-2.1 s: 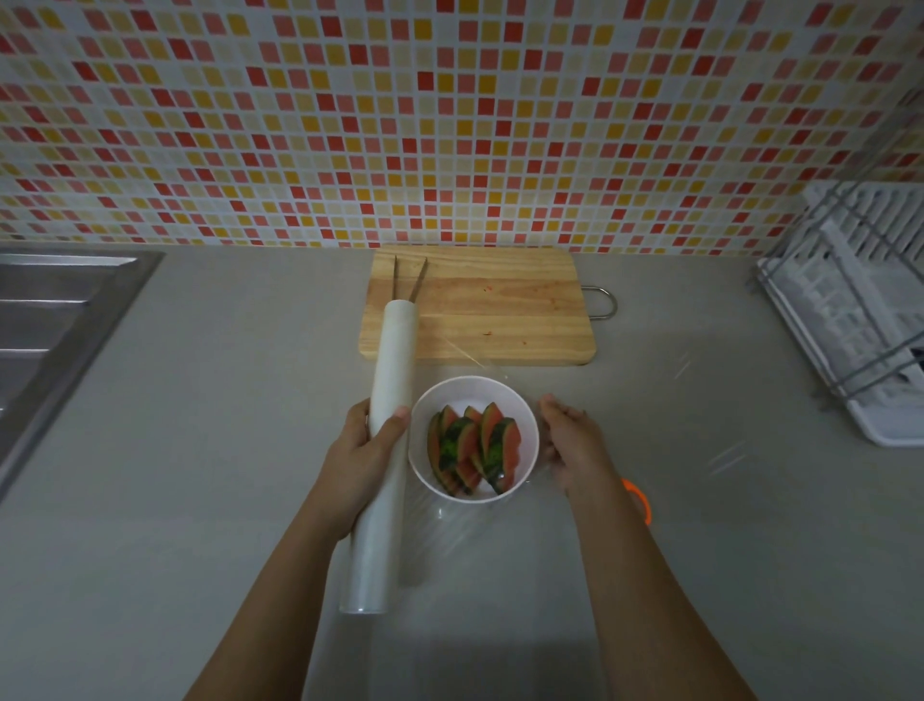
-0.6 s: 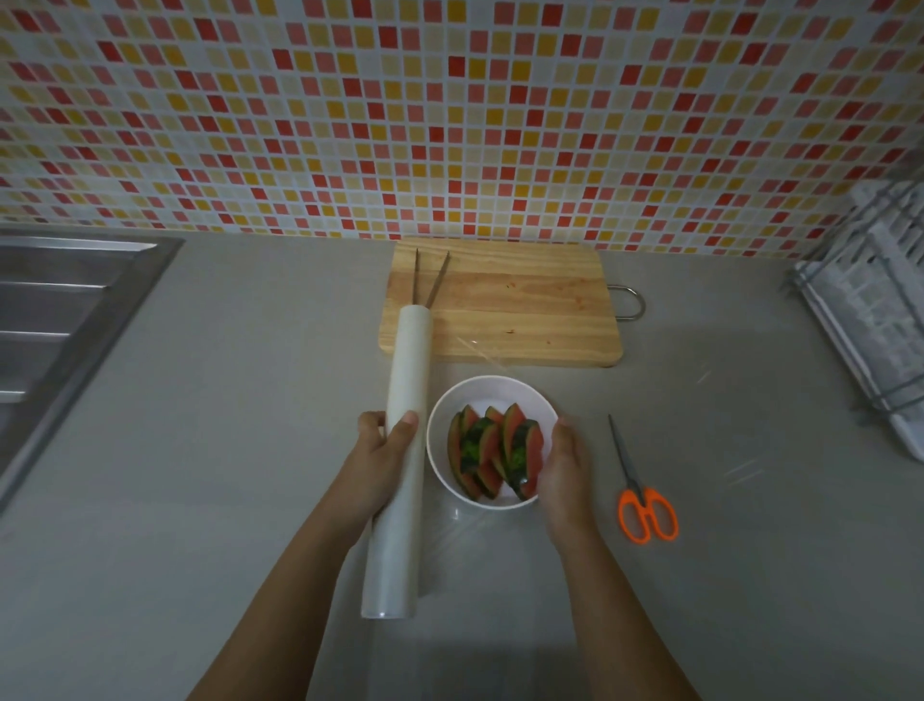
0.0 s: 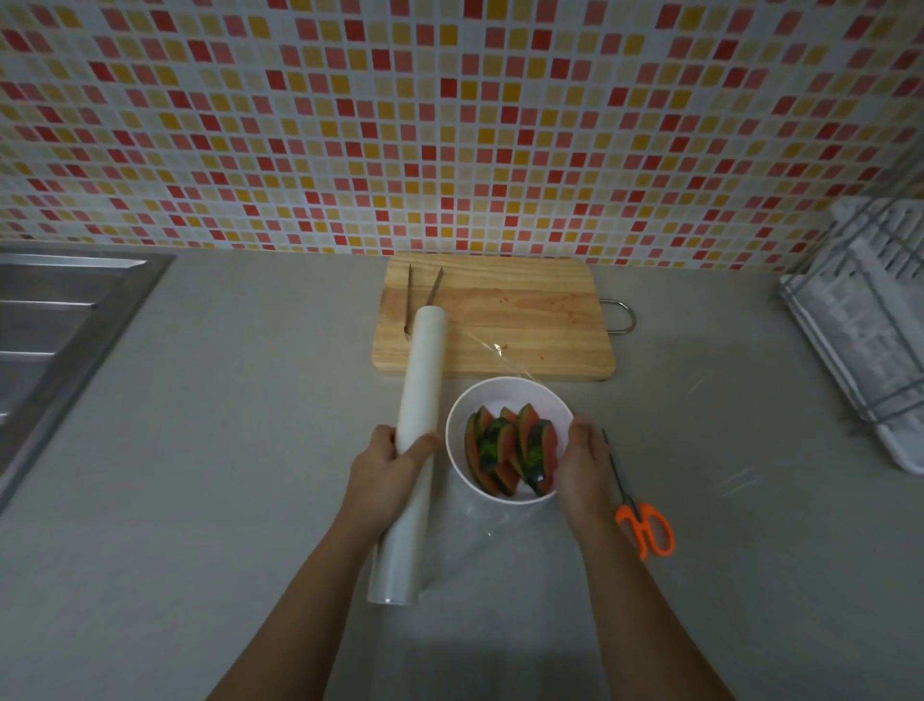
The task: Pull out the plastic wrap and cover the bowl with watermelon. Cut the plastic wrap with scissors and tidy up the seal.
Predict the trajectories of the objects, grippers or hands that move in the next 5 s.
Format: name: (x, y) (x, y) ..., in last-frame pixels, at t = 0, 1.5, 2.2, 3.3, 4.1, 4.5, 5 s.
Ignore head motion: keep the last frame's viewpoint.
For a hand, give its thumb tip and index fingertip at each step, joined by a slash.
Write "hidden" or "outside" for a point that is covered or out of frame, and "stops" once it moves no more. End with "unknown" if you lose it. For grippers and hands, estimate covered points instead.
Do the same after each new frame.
white roll of plastic wrap: (413, 448) (413, 433) (405, 435) (405, 431) (402, 433) stops
orange-handled scissors: (632, 507) (632, 507) (632, 507) (585, 499) (452, 693) (413, 695) (408, 637)
left hand: (434, 430)/(411, 444) (423, 514)/(417, 511) (400, 503)/(402, 512) (399, 498)/(402, 513) (399, 504)/(403, 526) (396, 499)/(401, 524) (393, 499)/(401, 523)
right hand: (582, 419)/(555, 419) (583, 403)/(560, 414) (584, 404)/(563, 414) (578, 515)/(575, 480) outside outside (381, 659)/(393, 666)

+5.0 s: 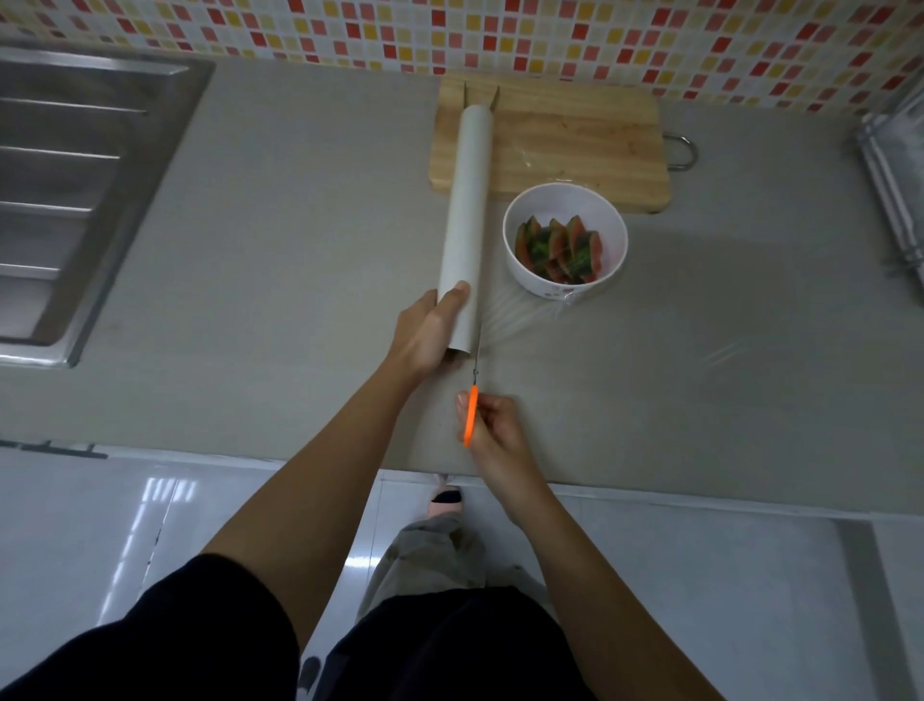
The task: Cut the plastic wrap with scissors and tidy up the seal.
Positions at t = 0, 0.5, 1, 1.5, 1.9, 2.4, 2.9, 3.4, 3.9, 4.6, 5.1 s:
white roll of plastic wrap: (466, 227) (466, 225) (466, 231) (465, 240) (463, 247) (454, 259) (443, 261) (425, 267) (411, 266) (374, 276) (339, 247)
orange-handled scissors: (475, 387) (475, 377) (478, 343) (483, 304) (480, 282) (475, 263) (465, 249) (455, 229) (448, 201) (436, 189) (401, 262)
clear sheet of plastic wrap: (556, 244) (556, 241) (556, 242) (555, 241) (554, 240) (548, 238) (546, 235) stops
left hand: (462, 282)/(464, 313) (455, 275)/(458, 312) (442, 280)/(461, 308) (440, 286)/(462, 315) (436, 292)/(458, 319) (424, 301)/(448, 319) (409, 303)/(433, 321) (390, 304)/(416, 331) (369, 300)/(394, 331) (329, 301)/(348, 340) (308, 274)/(321, 316)
right hand: (454, 398)/(463, 405) (458, 387)/(464, 394) (466, 350)/(470, 361) (470, 307)/(472, 323) (466, 279)/(465, 299) (460, 260)/(460, 279) (453, 245)/(456, 273) (441, 224)/(434, 256) (431, 194)/(435, 230) (421, 177)/(420, 218) (392, 262)/(413, 268)

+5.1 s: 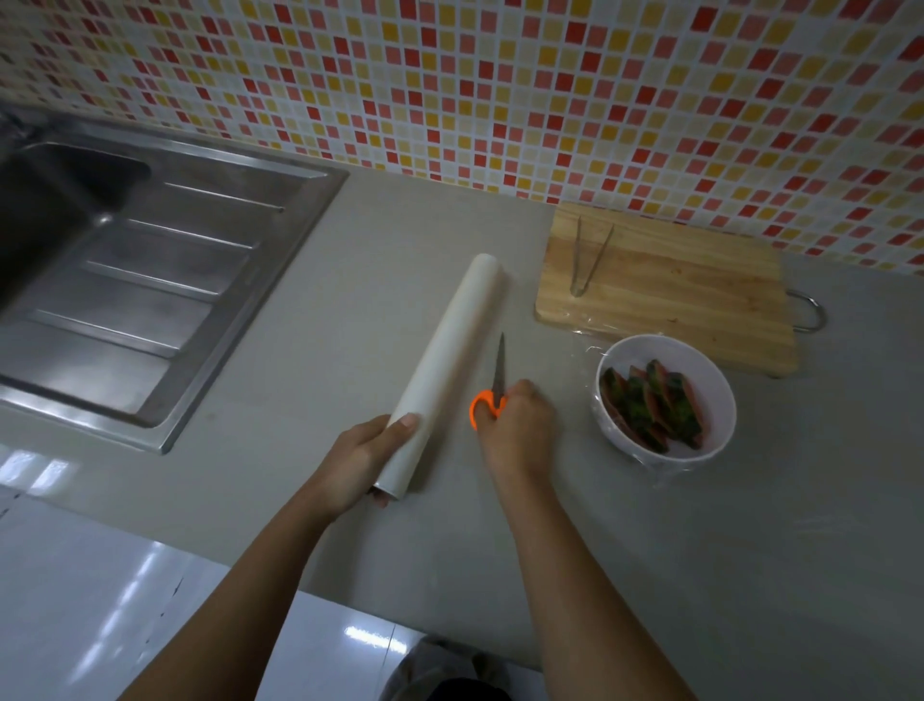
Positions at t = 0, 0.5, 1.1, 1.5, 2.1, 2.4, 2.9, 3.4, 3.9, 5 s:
white bowl of watermelon slices: (666, 399) (666, 399) (666, 398) (645, 398) (669, 415) (682, 408) (682, 408) (682, 408) (682, 408) (672, 416)
clear sheet of plastic wrap: (661, 399) (661, 399) (671, 395) (637, 394) (642, 419) (636, 420) (638, 420) (644, 423) (646, 423) (640, 429)
left hand: (415, 415)/(413, 449) (410, 423)/(395, 456) (468, 385)/(442, 345) (564, 355)/(589, 389) (610, 341)/(613, 375) (601, 335)/(606, 365) (610, 341)/(607, 369) (610, 338)/(607, 364) (614, 337)/(611, 363) (616, 366)/(633, 365)
right hand: (491, 396)/(509, 403) (487, 412)/(504, 409) (598, 358)/(607, 346) (741, 354)/(702, 377) (706, 335)/(672, 383) (721, 342)/(714, 362) (694, 338)/(685, 359) (722, 327)/(695, 341) (730, 327)/(706, 335) (714, 387)/(696, 362)

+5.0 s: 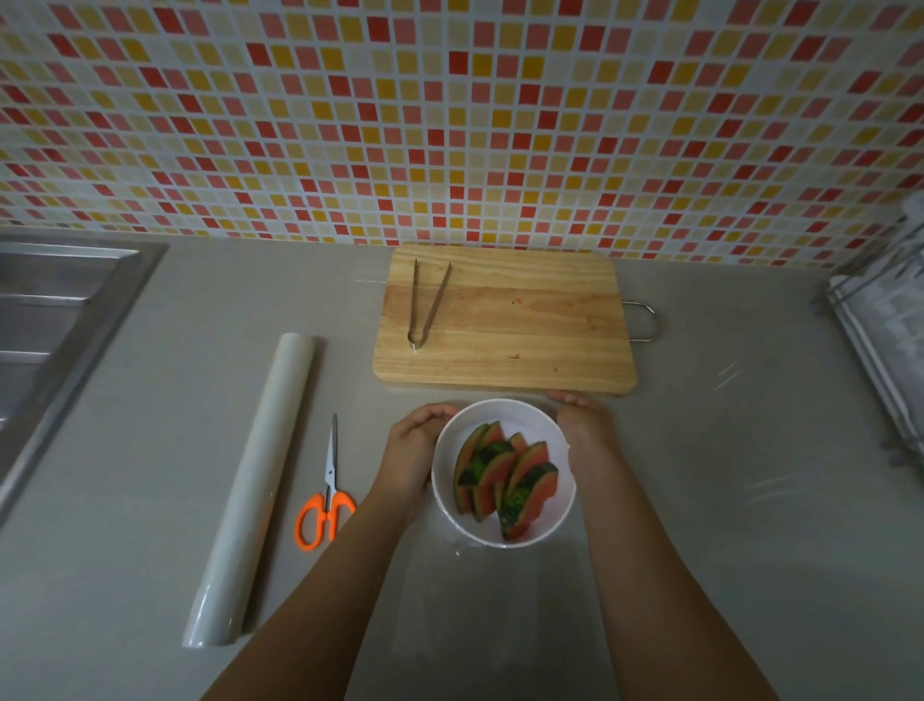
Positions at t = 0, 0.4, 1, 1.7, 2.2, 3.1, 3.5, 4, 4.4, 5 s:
white bowl of watermelon slices: (504, 473) (511, 478) (510, 478) (508, 477) (513, 478) (512, 490) (513, 495) (514, 490) (519, 484) (519, 483)
clear sheet of plastic wrap: (504, 471) (510, 476) (509, 478) (508, 476) (512, 479) (512, 490) (513, 495) (514, 490) (518, 484) (519, 483)
left hand: (451, 424)/(467, 420) (446, 424)/(474, 427) (446, 425)/(474, 425) (450, 432)/(460, 441) (451, 430)/(460, 400) (443, 440)/(473, 424) (448, 440)/(478, 427) (451, 437)/(482, 424) stops
right hand: (564, 416)/(543, 395) (588, 392)/(582, 423) (595, 400)/(522, 405) (580, 396)/(545, 422) (543, 372)/(492, 387) (523, 365)/(519, 407) (527, 364)/(521, 392) (593, 431)/(568, 410) (616, 443)/(546, 440) (605, 422)/(540, 459)

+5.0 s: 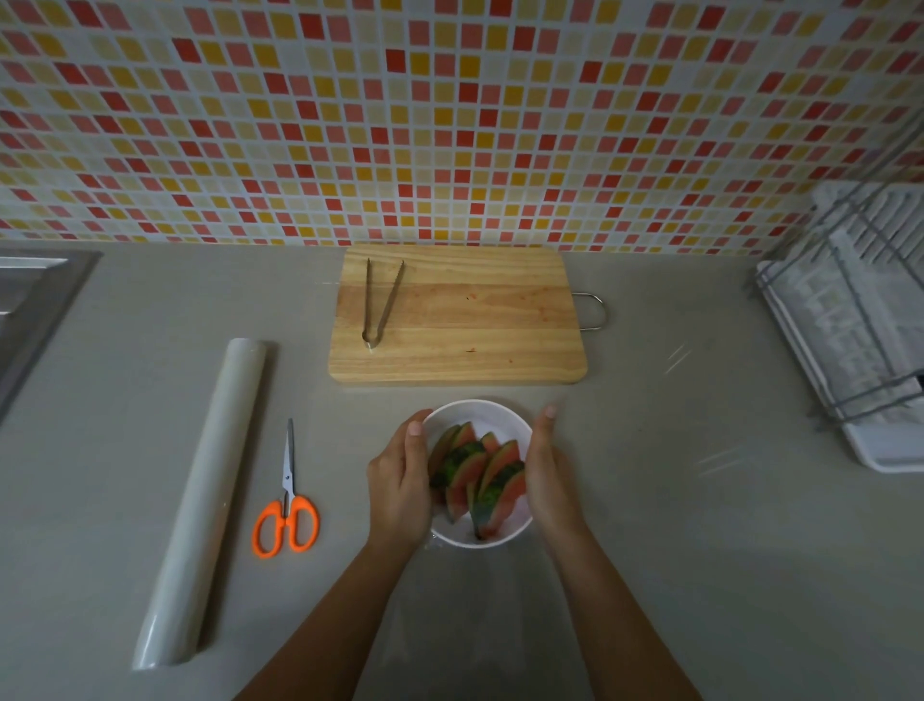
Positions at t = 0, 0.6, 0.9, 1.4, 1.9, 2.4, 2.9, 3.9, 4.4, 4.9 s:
left hand: (410, 424)/(444, 414) (353, 415)/(403, 414) (363, 401)/(420, 423) (425, 399)/(441, 437) (419, 408)/(426, 425) (409, 402)/(419, 427) (406, 403)/(416, 428) (465, 427)/(460, 378) (432, 398)/(464, 400) (409, 397)/(456, 414)
right hand: (556, 407)/(498, 448) (561, 401)/(540, 410) (559, 411)/(508, 445) (534, 402)/(507, 406) (530, 412)/(503, 427) (530, 413)/(506, 432) (529, 410)/(506, 431) (533, 413)/(506, 422) (538, 410)/(511, 422) (540, 414)/(519, 421)

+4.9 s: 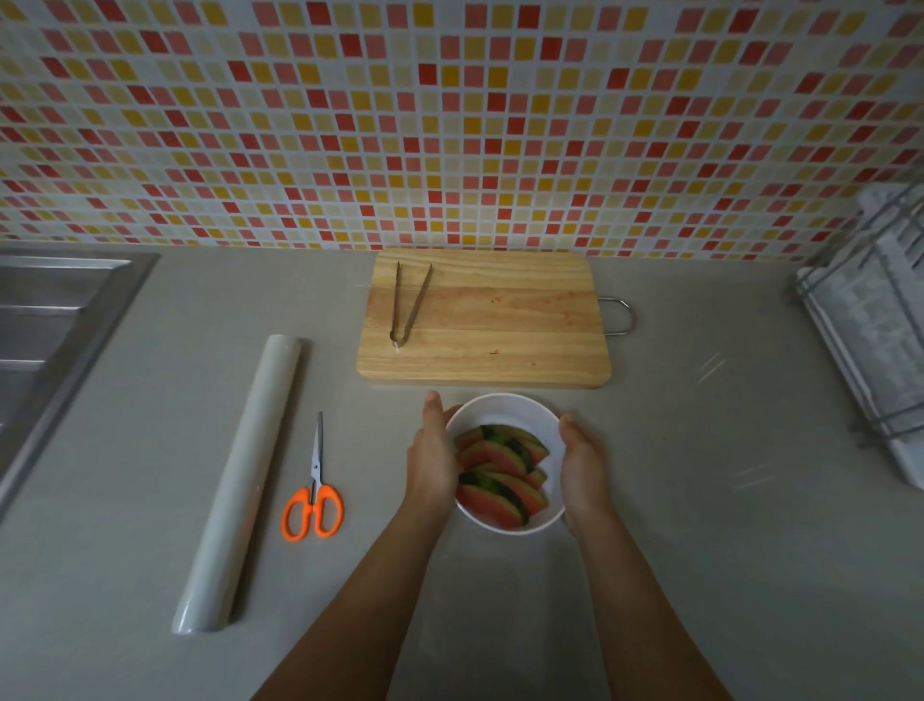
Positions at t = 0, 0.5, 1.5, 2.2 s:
white bowl of watermelon slices: (504, 463) (505, 459) (503, 452) (480, 436)
clear sheet of plastic wrap: (504, 463) (505, 459) (503, 452) (480, 436)
left hand: (431, 394)/(476, 413) (426, 408)/(481, 411) (398, 410)/(467, 427) (376, 409)/(435, 413)
right hand: (561, 417)/(539, 423) (562, 416)/(538, 419) (558, 424)/(528, 432) (539, 442)/(515, 434)

